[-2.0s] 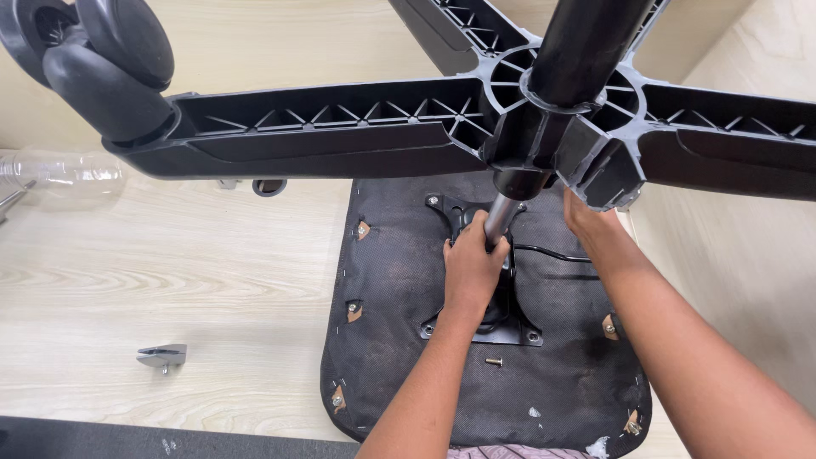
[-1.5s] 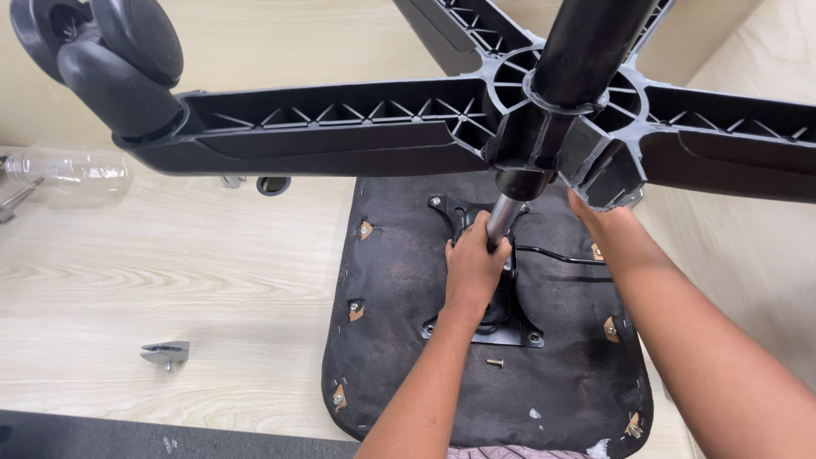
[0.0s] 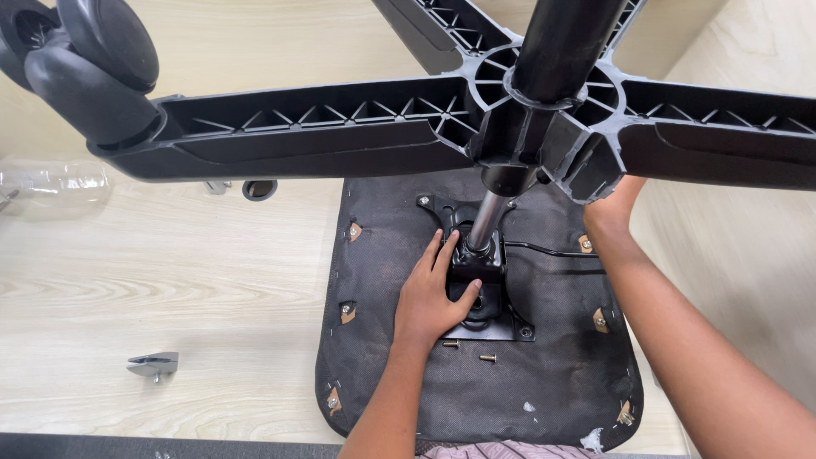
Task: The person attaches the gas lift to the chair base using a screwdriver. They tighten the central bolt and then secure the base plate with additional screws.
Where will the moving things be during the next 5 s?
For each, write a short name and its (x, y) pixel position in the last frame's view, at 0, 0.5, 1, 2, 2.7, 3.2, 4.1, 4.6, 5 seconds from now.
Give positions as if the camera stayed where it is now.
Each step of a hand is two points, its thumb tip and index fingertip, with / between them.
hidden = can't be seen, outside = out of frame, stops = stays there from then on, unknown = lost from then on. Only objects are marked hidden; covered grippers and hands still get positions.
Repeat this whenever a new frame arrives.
left hand: (477, 285)/(453, 231) (477, 286)/(454, 231) (475, 285)/(451, 232) (477, 285)/(451, 234) (476, 284)/(451, 232) (477, 285)/(452, 233) (480, 283)/(453, 231) (507, 288)/(446, 231) (509, 286)/(447, 231)
right hand: (611, 143)/(615, 129) (562, 173)/(606, 163) (556, 174)/(572, 175) (547, 173)/(569, 162) (563, 181)/(574, 169) (556, 174)/(553, 175) (577, 167)/(578, 174) (549, 173)/(549, 162) (564, 164)/(569, 148)

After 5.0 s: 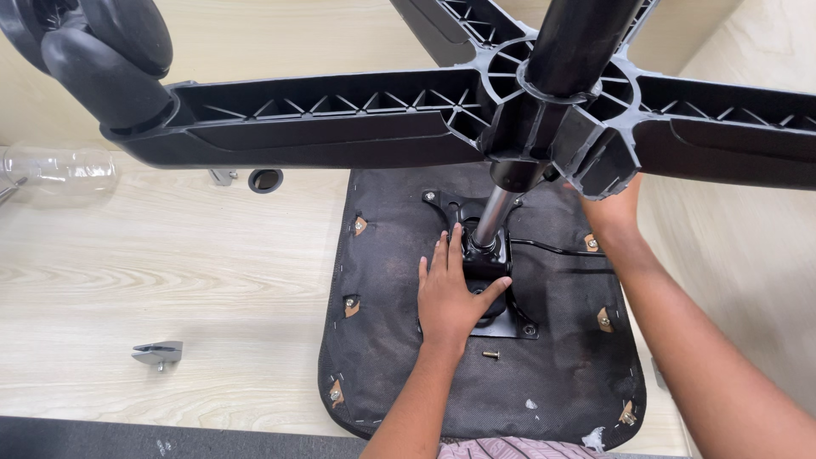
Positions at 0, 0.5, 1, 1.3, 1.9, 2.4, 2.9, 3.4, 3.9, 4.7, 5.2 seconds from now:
left hand: (516, 282)/(455, 226) (512, 281)/(455, 224) (516, 280)/(458, 222) (511, 242)/(474, 212) (506, 221)/(492, 221) (503, 223)/(491, 236) (500, 220)/(492, 234) (500, 223)/(493, 234) (499, 224)/(489, 234) stops
right hand: (575, 161)/(580, 145) (553, 160)/(562, 155) (552, 162)/(575, 157) (564, 162)/(568, 149) (578, 166)/(582, 154) (573, 168)/(570, 155) (572, 157)/(567, 147) (573, 158)/(568, 139) (569, 152)/(564, 136) (576, 163)/(572, 143) (559, 138)/(556, 129)

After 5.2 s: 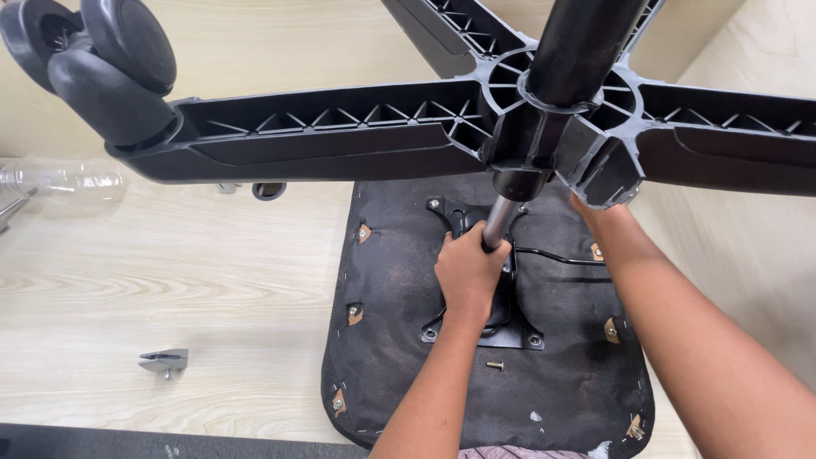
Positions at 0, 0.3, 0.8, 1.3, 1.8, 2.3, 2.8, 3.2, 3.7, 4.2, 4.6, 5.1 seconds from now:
black-handled screwdriver: hidden hidden hidden hidden hidden hidden hidden hidden (551, 186) (559, 198) (557, 206) (562, 210)
left hand: (498, 237)/(488, 247) (496, 234)/(488, 244) (497, 236)/(489, 244) (495, 235)/(489, 244) (496, 233)/(492, 244) (515, 232)/(491, 245) (521, 231)/(494, 241) (515, 229)/(494, 240) (515, 232)/(488, 218) (508, 262)/(480, 232) (507, 263)/(481, 231) (507, 279)/(479, 233)
right hand: (562, 145)/(558, 136) (562, 136)/(560, 127) (559, 132)/(558, 122) (564, 151)/(564, 141) (567, 135)/(566, 125) (576, 148)/(575, 138) (567, 142)/(566, 132) (569, 146)/(569, 136) (568, 181)/(566, 169) (581, 184)/(565, 177) (564, 194)/(573, 200) (567, 196)/(588, 189)

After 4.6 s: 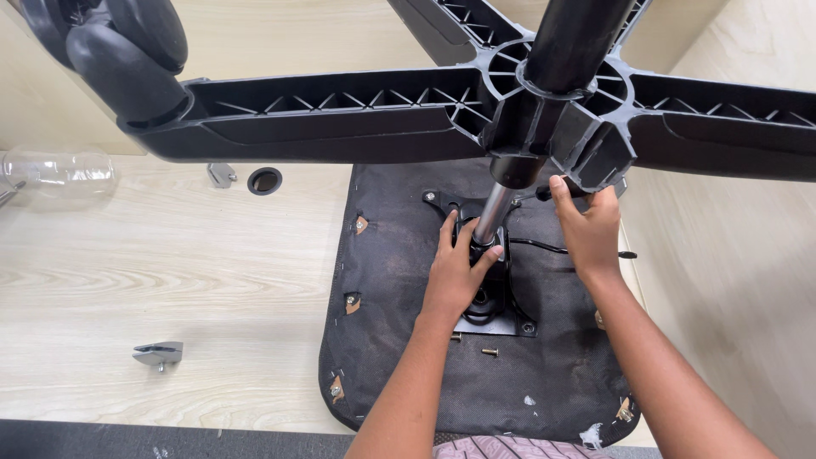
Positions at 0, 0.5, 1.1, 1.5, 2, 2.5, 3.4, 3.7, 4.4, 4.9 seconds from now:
left hand: (502, 246)/(476, 217) (502, 262)/(474, 220) (499, 268)/(475, 220) (500, 267)/(475, 221) (500, 266)/(475, 221) (499, 266)/(474, 221) (498, 260)/(473, 221) stops
right hand: (555, 180)/(564, 187) (558, 182)/(577, 175) (556, 167)/(568, 172) (560, 170)/(578, 167) (561, 170)/(582, 165) (553, 165)/(571, 171) (550, 165)/(568, 153) (561, 162)/(571, 147) (544, 162)/(556, 150) (555, 163)/(564, 159)

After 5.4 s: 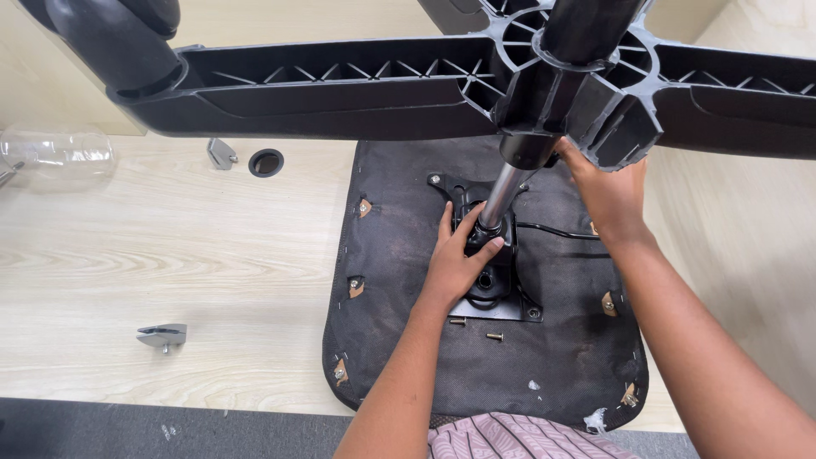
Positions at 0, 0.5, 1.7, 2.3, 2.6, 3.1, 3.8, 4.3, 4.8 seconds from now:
black-handled screwdriver: (555, 158) (557, 155) (559, 154) (556, 154) (557, 152) (601, 204) (549, 202) (555, 206) (562, 205)
left hand: (505, 239)/(483, 203) (504, 240)/(481, 203) (505, 239)/(483, 203) (503, 240)/(481, 203) (503, 240)/(480, 204) (504, 241)/(481, 204) (503, 240)/(480, 204) (503, 237)/(481, 201) (509, 220)/(485, 205)
right hand: (559, 142)/(569, 138) (565, 139)/(588, 123) (583, 143)/(582, 155) (582, 138)/(581, 139) (571, 125)/(577, 118) (566, 134)/(575, 147) (511, 183)/(529, 169) (512, 179)/(529, 188) (503, 176)/(511, 157)

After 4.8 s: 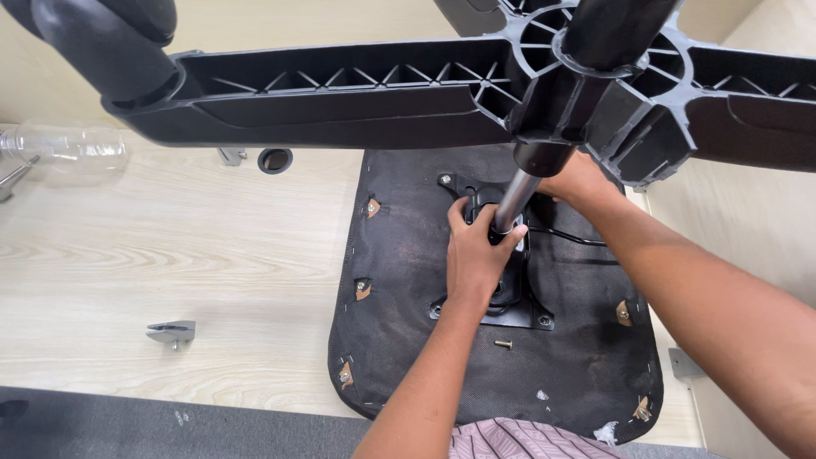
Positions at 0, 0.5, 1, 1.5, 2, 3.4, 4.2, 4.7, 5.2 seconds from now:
black-handled screwdriver: (580, 212) (588, 211) (595, 210) (610, 195) (635, 185) (601, 173) (590, 167) (587, 164) (585, 159)
right hand: (520, 181)/(528, 161) (530, 182)/(535, 171) (575, 152)/(572, 159) (659, 128)/(647, 134) (682, 145)/(702, 139) (631, 151)/(667, 134) (610, 166)/(617, 154) (610, 162)/(619, 139) (623, 137)/(636, 120)

